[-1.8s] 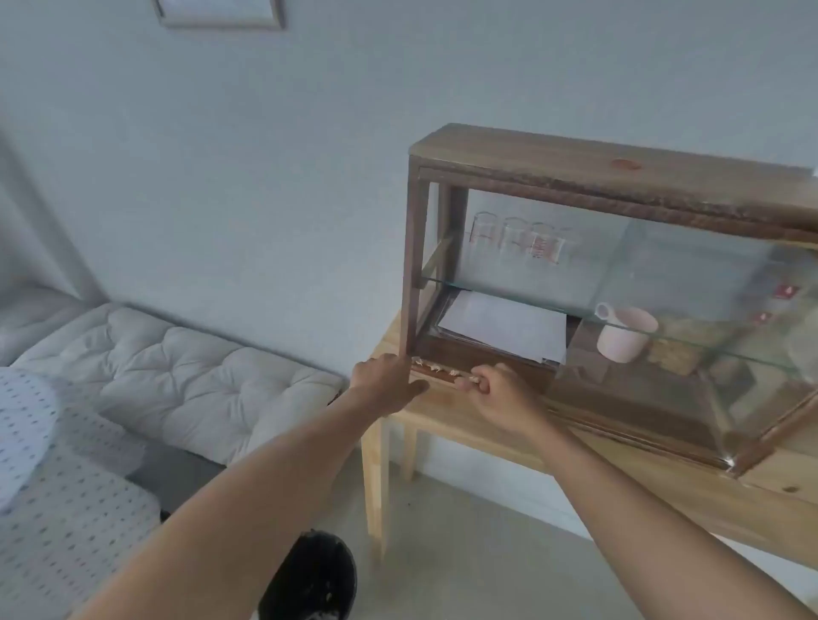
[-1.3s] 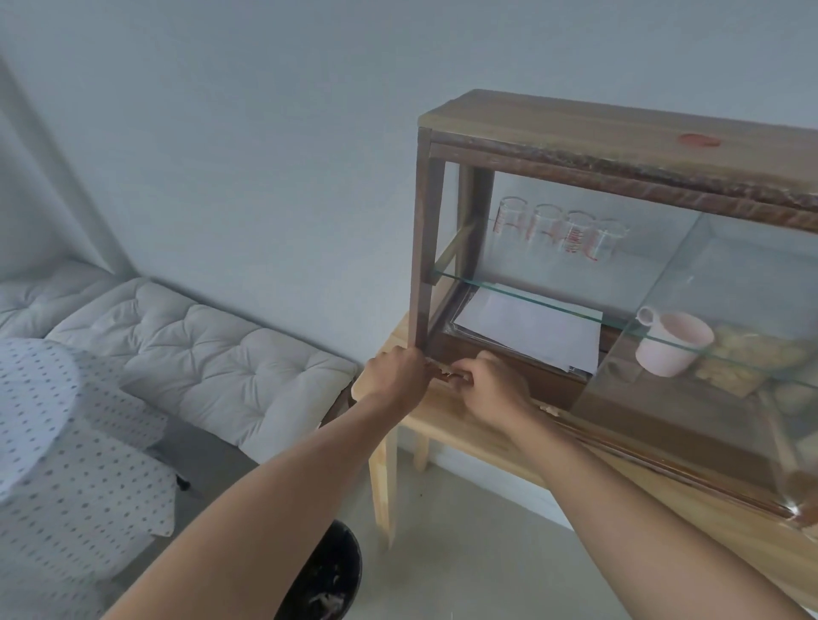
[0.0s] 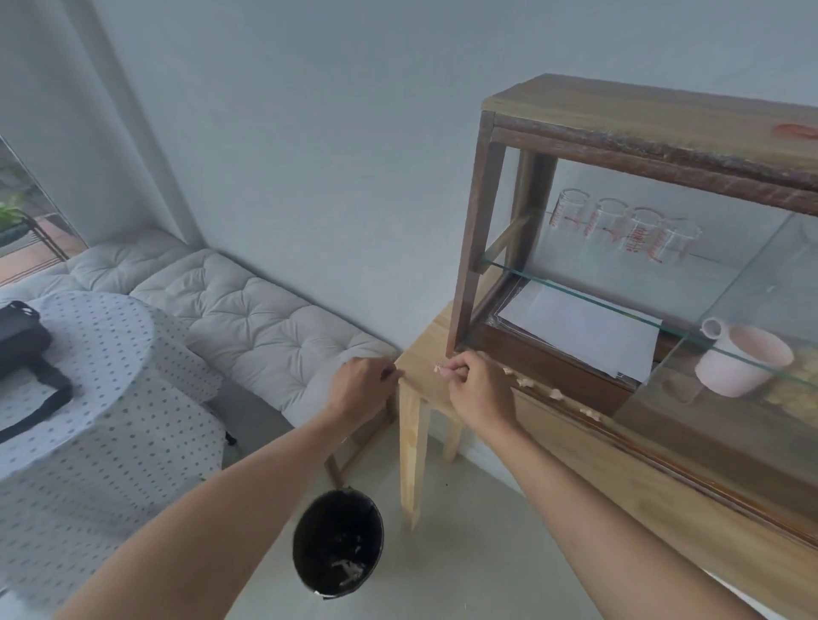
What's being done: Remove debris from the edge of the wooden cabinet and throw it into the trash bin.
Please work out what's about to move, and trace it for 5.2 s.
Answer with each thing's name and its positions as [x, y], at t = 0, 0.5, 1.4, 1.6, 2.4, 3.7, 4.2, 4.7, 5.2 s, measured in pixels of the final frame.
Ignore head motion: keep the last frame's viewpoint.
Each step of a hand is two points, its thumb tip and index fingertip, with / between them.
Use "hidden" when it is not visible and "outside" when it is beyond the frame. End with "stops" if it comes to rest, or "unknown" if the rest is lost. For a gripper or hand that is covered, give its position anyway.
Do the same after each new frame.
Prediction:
small white paper scrap: [400, 373] [303, 441] [302, 524] hidden hidden hidden hidden hidden hidden
small white paper scrap: [438, 369] [347, 437] [324, 533] hidden hidden hidden hidden hidden hidden
small white paper scrap: [507, 371] [507, 371] [507, 371] [507, 371] [507, 371] hidden hidden [468, 379] [349, 419]
small white paper scrap: [525, 382] [525, 382] [525, 382] [525, 382] [525, 382] [524, 383] [528, 381] [498, 393] [384, 417]
left hand: [399, 368]/[390, 381] [303, 433]/[299, 448] [289, 518]/[294, 527] [293, 514]/[297, 503] [319, 396]/[309, 366] [513, 371]/[499, 370] [506, 370]/[503, 373] [467, 377]/[465, 380] [347, 413]/[346, 414]
right hand: [444, 369]/[447, 376] [353, 438]/[357, 445] [340, 519]/[343, 516] [340, 513]/[345, 508] [377, 409]/[392, 402] [526, 383]/[532, 383] [534, 383]/[534, 386] [495, 392]/[498, 400] [386, 418]/[392, 429]

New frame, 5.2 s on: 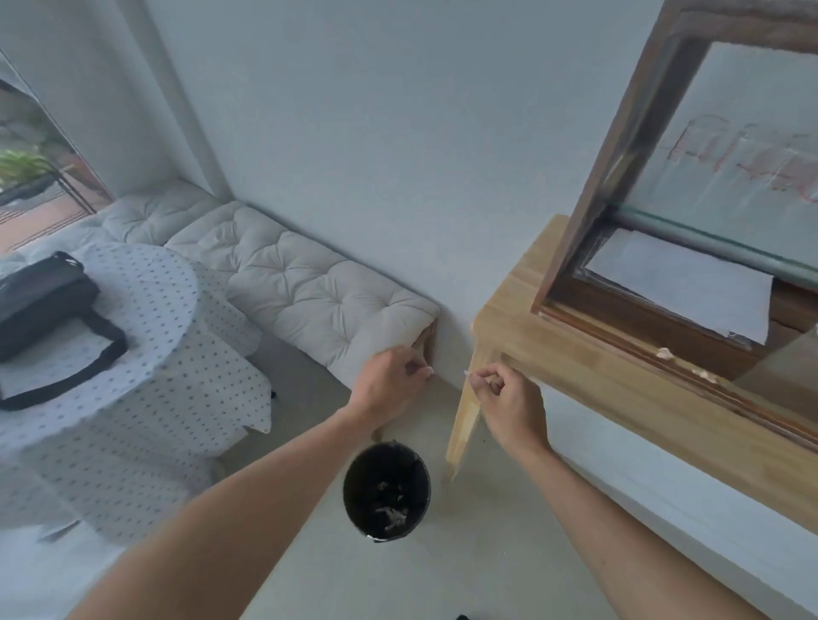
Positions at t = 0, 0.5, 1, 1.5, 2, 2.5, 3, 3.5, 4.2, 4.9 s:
small white paper scrap: [428, 375] [363, 435] [358, 457] hidden hidden hidden hidden hidden hidden hidden
small white paper scrap: [468, 373] [401, 431] [389, 461] hidden hidden hidden hidden hidden hidden hidden
small white paper scrap: [665, 354] [665, 354] [665, 354] [665, 354] [665, 354] [665, 354] [665, 354] [665, 352] [654, 352] [588, 336]
left hand: [427, 369]/[424, 370] [360, 434]/[359, 438] [353, 455]/[355, 453] [349, 444]/[348, 433] [365, 357]/[356, 333] [455, 273]/[443, 250] [614, 324]/[605, 299] [676, 357]/[669, 342] [648, 347]/[653, 348] [589, 338]/[589, 337]
right hand: [472, 375]/[478, 386] [405, 430]/[409, 435] [395, 458]/[397, 455] [403, 448]/[408, 440] [432, 362]/[441, 351] [543, 320]/[552, 310] [703, 356]/[710, 349] [710, 383]/[711, 366] [718, 378]/[713, 380] [715, 375]/[705, 377]

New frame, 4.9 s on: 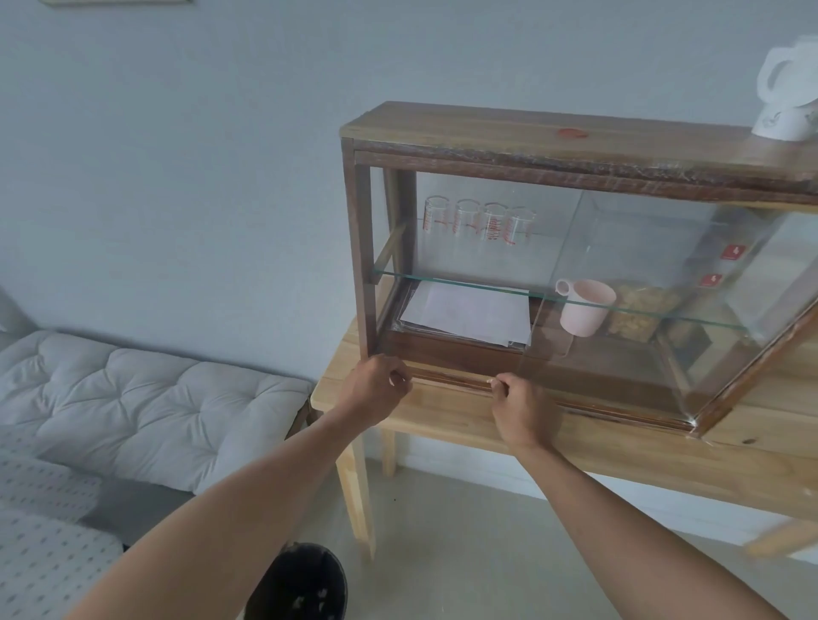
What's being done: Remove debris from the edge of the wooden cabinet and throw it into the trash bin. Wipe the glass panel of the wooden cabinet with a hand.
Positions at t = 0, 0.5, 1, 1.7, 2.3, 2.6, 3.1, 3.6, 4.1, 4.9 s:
small white paper scrap: [406, 380] [414, 380] [399, 389] [256, 444] [221, 540] [239, 567] hidden hidden hidden hidden
small white paper scrap: [492, 381] [496, 384] [452, 384] [296, 431] [260, 523] [269, 556] hidden hidden hidden hidden
left hand: [406, 382]/[407, 380] [414, 382]/[416, 381] [397, 391]/[399, 389] [248, 447]/[252, 445] [215, 543]/[219, 542] [232, 569]/[236, 561] [219, 567]/[225, 556] [190, 502]/[189, 483] [252, 373]/[247, 349] [371, 355]/[356, 330]
right hand: [500, 381]/[497, 384] [506, 388]/[507, 390] [463, 386]/[465, 388] [301, 428]/[311, 431] [266, 516]/[272, 517] [273, 548]/[276, 551] [274, 553]/[278, 546] [260, 489]/[272, 474] [338, 380]/[349, 362] [546, 358]/[554, 347]

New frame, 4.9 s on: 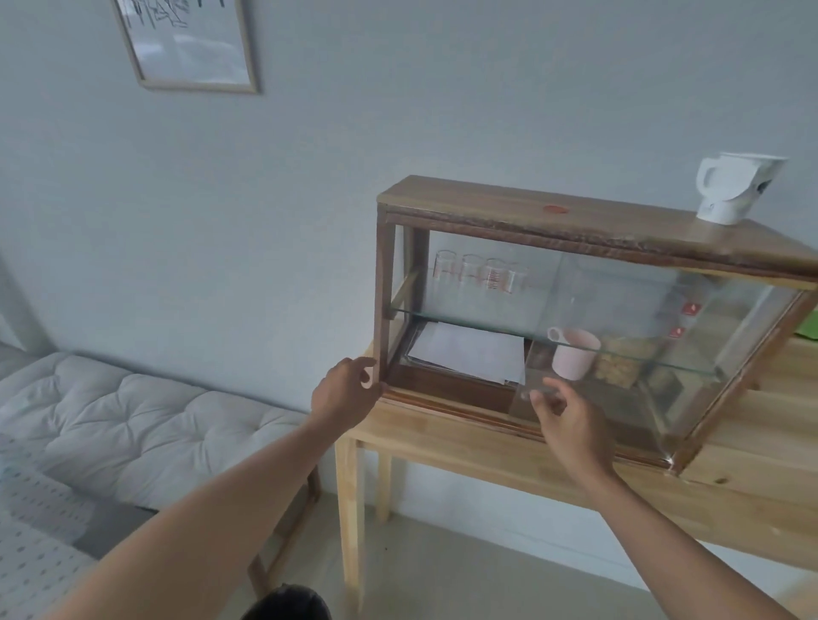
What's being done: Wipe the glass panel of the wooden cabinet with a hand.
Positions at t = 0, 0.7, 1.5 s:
sliding glass cabinet door: [633, 360] [632, 359] [506, 339]
left hand: [384, 380]/[372, 358] [403, 388]/[373, 319] [401, 393]/[372, 320]
right hand: [536, 390]/[544, 381] [561, 391]/[596, 330] [467, 368]/[485, 307]

